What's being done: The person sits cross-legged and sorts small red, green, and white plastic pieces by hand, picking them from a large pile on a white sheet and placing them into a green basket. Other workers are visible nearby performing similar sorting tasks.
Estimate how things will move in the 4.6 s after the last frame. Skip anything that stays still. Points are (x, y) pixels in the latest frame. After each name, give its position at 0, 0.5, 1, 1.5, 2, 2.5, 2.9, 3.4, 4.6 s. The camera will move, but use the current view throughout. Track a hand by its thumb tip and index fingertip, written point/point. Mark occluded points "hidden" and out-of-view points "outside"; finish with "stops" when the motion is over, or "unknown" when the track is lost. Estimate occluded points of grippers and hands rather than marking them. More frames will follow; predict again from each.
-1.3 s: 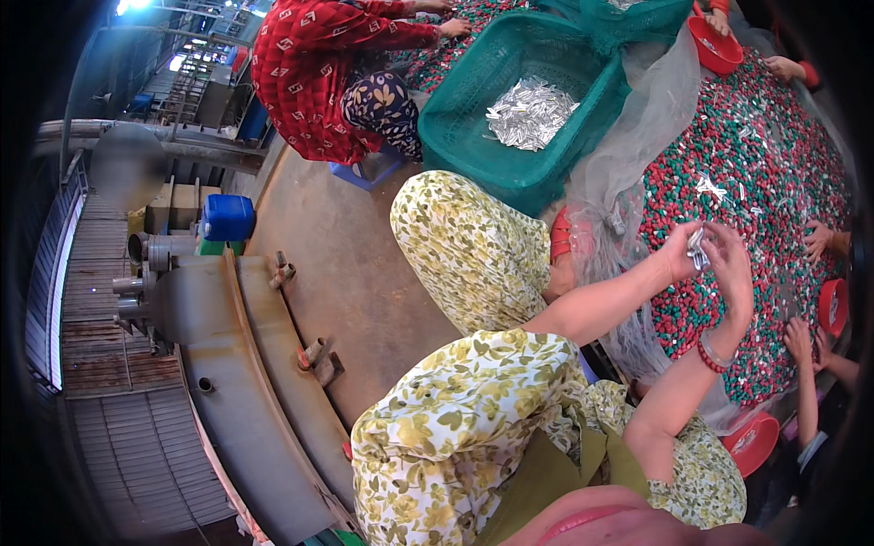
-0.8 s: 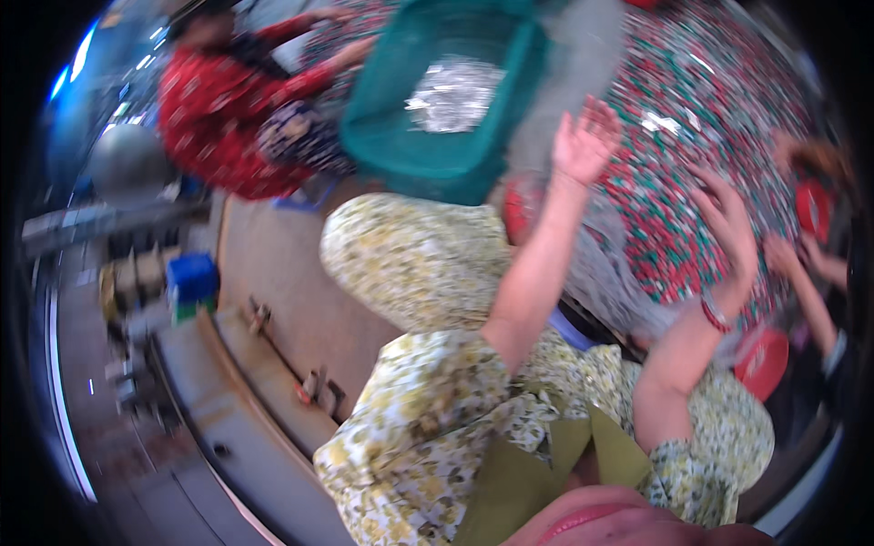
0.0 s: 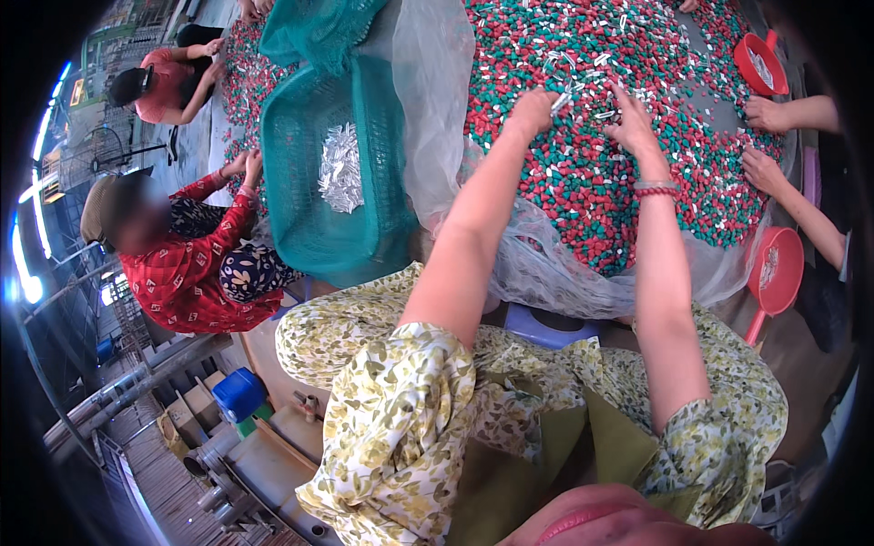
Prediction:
bunch of small silvery-white pieces: (559, 102) (575, 150) (552, 164) (563, 171) hidden hidden hidden hidden hidden
left hand: (548, 114)/(557, 103) (587, 174)/(596, 149) (553, 155)/(562, 139) (557, 153)/(569, 135) (507, 138)/(509, 135) (504, 143)/(512, 148) (523, 155)/(504, 147) (561, 152)/(554, 142) (539, 140)/(529, 136)
right hand: (610, 125)/(616, 84) (601, 180)/(596, 149) (608, 176)/(605, 135) (586, 162)/(585, 133) (575, 176)/(577, 169) (571, 207)/(565, 183) (585, 165)/(588, 160) (602, 130)/(596, 132) (627, 120)/(619, 137)

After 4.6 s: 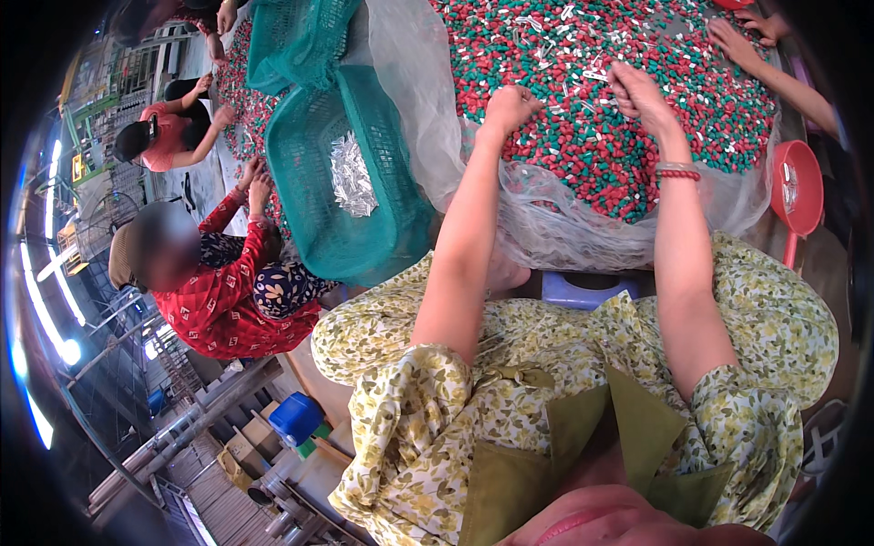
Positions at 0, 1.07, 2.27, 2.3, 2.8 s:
left hand: (537, 104)/(527, 102) (577, 75)/(582, 71) (496, 100)/(498, 82) (487, 102)/(482, 85) (405, 107)/(415, 79)
right hand: (615, 65)/(612, 84) (604, 76)/(608, 73) (503, 100)/(485, 77) (492, 100)/(472, 76) (590, 48)/(583, 17)

